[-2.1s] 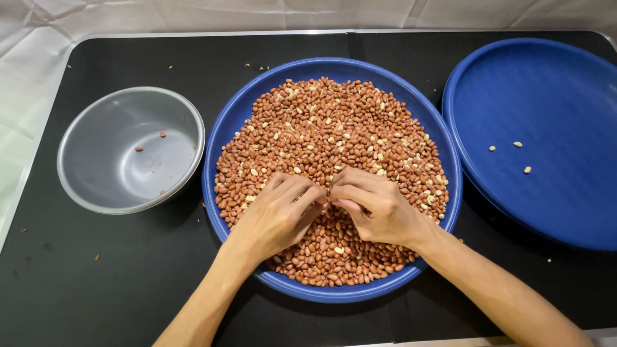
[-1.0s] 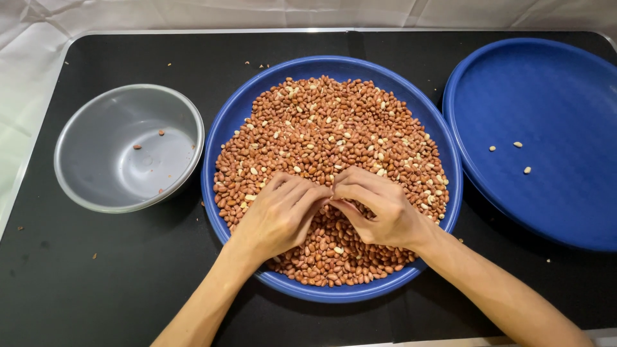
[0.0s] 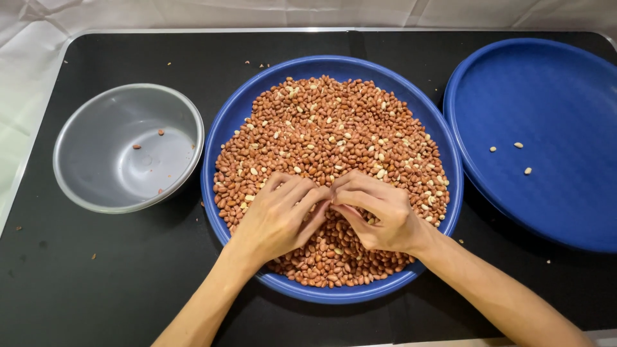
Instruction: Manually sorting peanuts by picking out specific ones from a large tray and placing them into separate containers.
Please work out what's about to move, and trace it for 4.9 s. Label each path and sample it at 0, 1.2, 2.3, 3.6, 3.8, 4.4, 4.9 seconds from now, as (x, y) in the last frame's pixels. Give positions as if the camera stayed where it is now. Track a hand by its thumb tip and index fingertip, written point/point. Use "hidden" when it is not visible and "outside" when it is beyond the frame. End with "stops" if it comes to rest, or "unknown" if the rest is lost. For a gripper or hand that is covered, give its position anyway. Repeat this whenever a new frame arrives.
left hand: (327, 207)/(334, 194) (288, 212)/(308, 198) (337, 216)/(328, 209) (311, 190)/(309, 184) (315, 193)/(314, 187) (316, 195)/(336, 177) (290, 176)/(301, 161)
right hand: (332, 199)/(329, 206) (348, 203)/(344, 209) (342, 204)/(345, 207) (361, 167)/(349, 145) (361, 172)/(344, 158) (397, 163)/(378, 159) (376, 184)/(364, 185)

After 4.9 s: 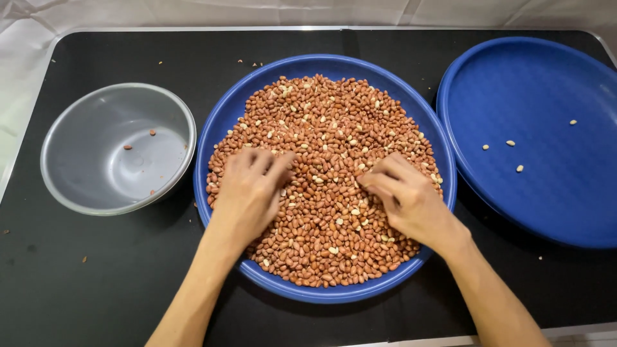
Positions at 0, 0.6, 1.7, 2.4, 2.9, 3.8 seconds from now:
pale skinless peanut: hidden hidden hidden (367, 187) (405, 170) (472, 139)
left hand: (284, 176)/(296, 161) (277, 159)/(276, 168) (319, 193)/(323, 186) (323, 192)/(324, 185) (322, 191)/(323, 186) (328, 184)/(315, 153)
right hand: (371, 184)/(358, 185) (376, 170)/(371, 154) (361, 185)/(339, 181) (367, 182)/(366, 178) (467, 132)/(467, 126) (360, 181)/(354, 159)

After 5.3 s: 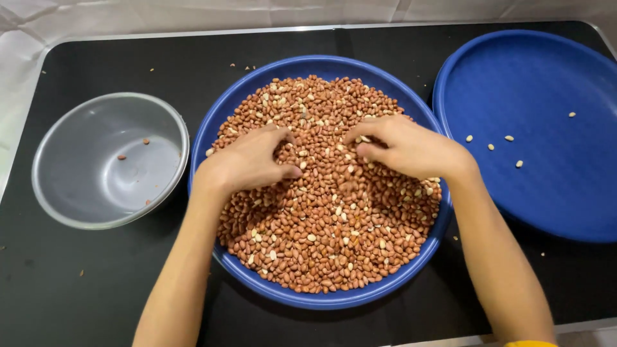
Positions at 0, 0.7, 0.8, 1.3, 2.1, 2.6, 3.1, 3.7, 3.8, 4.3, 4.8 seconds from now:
left hand: (295, 169)/(293, 150) (319, 147)/(321, 143) (331, 142)/(334, 128) (332, 125)/(338, 119) (306, 147)/(305, 143) (306, 145)/(310, 148) (312, 151)/(316, 152) (318, 129)/(321, 129) (319, 127)/(322, 124) (316, 134)/(318, 130) (321, 136)/(325, 132)
right hand: (358, 148)/(345, 148) (348, 131)/(341, 130) (341, 130)/(337, 133) (342, 118)/(335, 136) (327, 145)/(329, 142) (394, 109)/(385, 103) (443, 105)/(440, 84) (319, 139)/(321, 139) (324, 134)/(327, 134) (339, 139)/(333, 134) (323, 133)/(326, 133)

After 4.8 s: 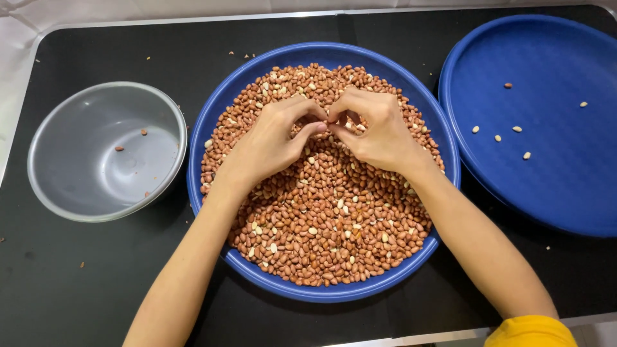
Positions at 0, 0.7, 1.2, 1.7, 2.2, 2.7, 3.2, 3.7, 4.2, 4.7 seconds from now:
small reddish-brown peanut: hidden hidden hidden (314, 126) (246, 152) (191, 174) (143, 192) stops
left hand: (323, 127)/(327, 122) (111, 126)/(128, 154) (253, 107)/(262, 109) (309, 123)/(311, 127) (153, 117)/(163, 123) (256, 174)/(273, 153) (265, 176)/(290, 163) (269, 147)/(285, 134) (308, 128)/(306, 129) (319, 135)/(309, 132)
right hand: (325, 123)/(328, 123) (338, 124)/(342, 124) (325, 131)/(328, 127) (316, 129)/(320, 126) (334, 123)/(336, 120) (333, 124)/(334, 122) (334, 128)/(333, 121) (332, 125)/(333, 119) (316, 130)/(321, 126) (323, 123)/(320, 126)

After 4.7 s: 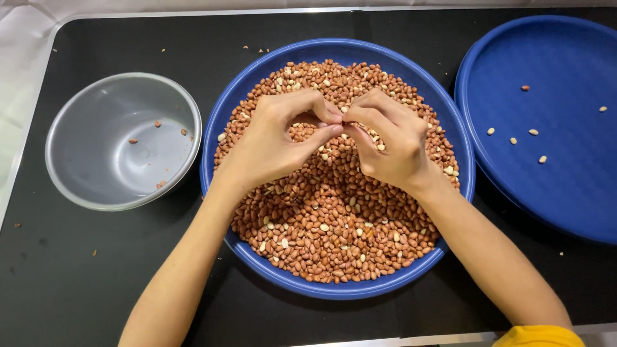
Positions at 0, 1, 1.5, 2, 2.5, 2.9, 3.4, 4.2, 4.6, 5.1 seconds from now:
red-skinned peanut: (343, 120) hidden hidden (162, 180) stops
left hand: (339, 131)/(330, 127) (246, 111)/(237, 112) (234, 103)/(240, 87) (330, 119)/(334, 115) (339, 123)/(346, 119) (295, 110)/(297, 111) (192, 153)/(183, 145) (241, 170)/(232, 129) (244, 165)/(248, 116) (301, 153)/(318, 134)
right hand: (343, 119)/(340, 122) (352, 111)/(354, 112) (347, 112)/(349, 111) (338, 116)/(347, 119) (341, 114)/(341, 119) (347, 114)/(348, 126) (351, 111)/(358, 121) stops

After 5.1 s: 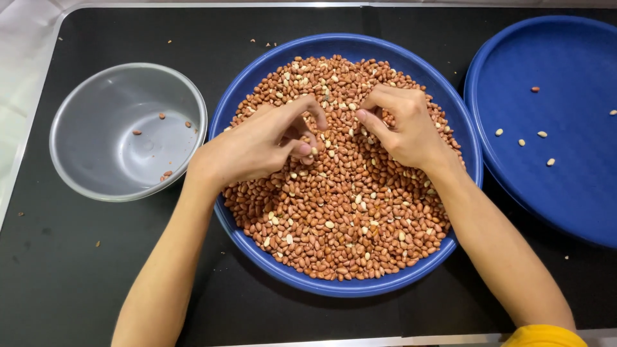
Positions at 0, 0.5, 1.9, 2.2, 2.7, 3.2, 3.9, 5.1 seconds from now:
left hand: (310, 149)/(328, 130) (317, 152)/(339, 128) (335, 132)/(346, 134) (334, 128)/(345, 131) (248, 97)/(256, 89) (194, 75)/(196, 94) (228, 91)/(235, 84) (319, 113)/(328, 100)

